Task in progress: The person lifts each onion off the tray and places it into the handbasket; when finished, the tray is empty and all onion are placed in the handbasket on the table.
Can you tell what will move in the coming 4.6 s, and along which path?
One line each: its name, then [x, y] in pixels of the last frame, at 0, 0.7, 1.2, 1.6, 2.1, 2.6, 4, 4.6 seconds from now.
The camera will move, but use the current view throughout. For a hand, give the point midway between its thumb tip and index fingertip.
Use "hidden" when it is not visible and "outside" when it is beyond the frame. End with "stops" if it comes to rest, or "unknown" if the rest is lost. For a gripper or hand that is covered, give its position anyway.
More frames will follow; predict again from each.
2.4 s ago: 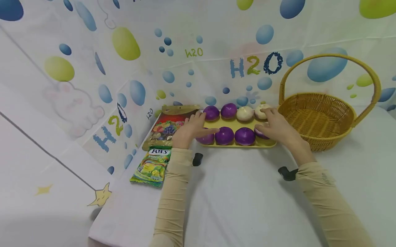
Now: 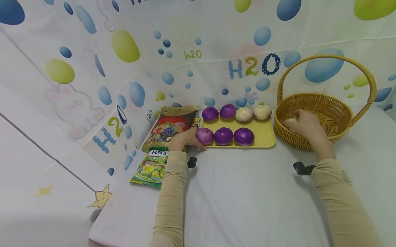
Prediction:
purple onion: [244, 137] [244, 137] [243, 136] [250, 125] [289, 107] [311, 115] [310, 121] [310, 121]
purple onion: [223, 137] [223, 137] [223, 137] [223, 137] [223, 137] [223, 137] [223, 136] [236, 128]
right hand: [282, 117] [242, 126] [235, 135] [242, 124] [279, 104] [305, 109] [218, 132] [229, 126]

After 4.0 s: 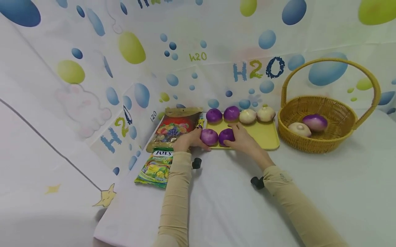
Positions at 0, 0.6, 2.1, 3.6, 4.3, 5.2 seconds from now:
purple onion: [227, 137] [240, 129] [301, 110] [296, 114] stops
light purple onion: [209, 137] [209, 137] [209, 137] [215, 133] [271, 110] [298, 113]
right hand: [222, 133] [234, 127] [287, 106] [210, 132] [266, 108] [297, 109]

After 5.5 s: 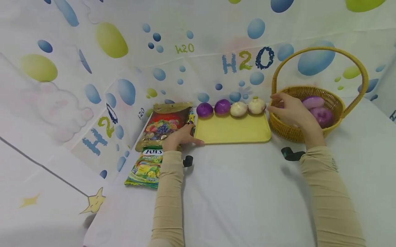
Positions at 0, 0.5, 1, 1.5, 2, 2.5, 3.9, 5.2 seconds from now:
white and purple onion: [257, 106] [253, 106] [254, 106] [252, 96] [291, 94] [314, 95] [303, 109] [303, 109]
white and purple onion: [239, 109] [239, 109] [239, 109] [239, 109] [239, 109] [239, 109] [239, 110] [275, 94]
right hand: [264, 103] [246, 101] [249, 104] [249, 94] [285, 91] [310, 89] [234, 108] [271, 92]

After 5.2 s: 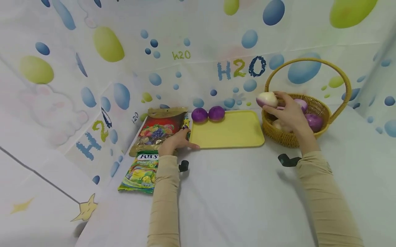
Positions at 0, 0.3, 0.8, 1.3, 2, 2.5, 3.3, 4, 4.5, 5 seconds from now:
white and purple onion: [267, 100] [297, 101] [303, 131] stops
purple onion: [217, 114] [217, 114] [217, 114] [217, 114] [217, 114] [215, 112] [265, 99] [272, 113] stops
right hand: [265, 98] [295, 98] [302, 98] [266, 107] [212, 112] [208, 112] [257, 97] [284, 93] [252, 106] [203, 115]

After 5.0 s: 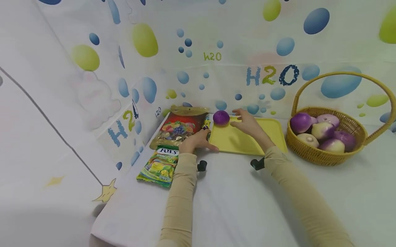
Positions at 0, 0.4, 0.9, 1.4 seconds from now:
purple onion: [221, 118] [219, 117] [229, 117] [293, 105]
right hand: [227, 117] [213, 116] [223, 116] [288, 102]

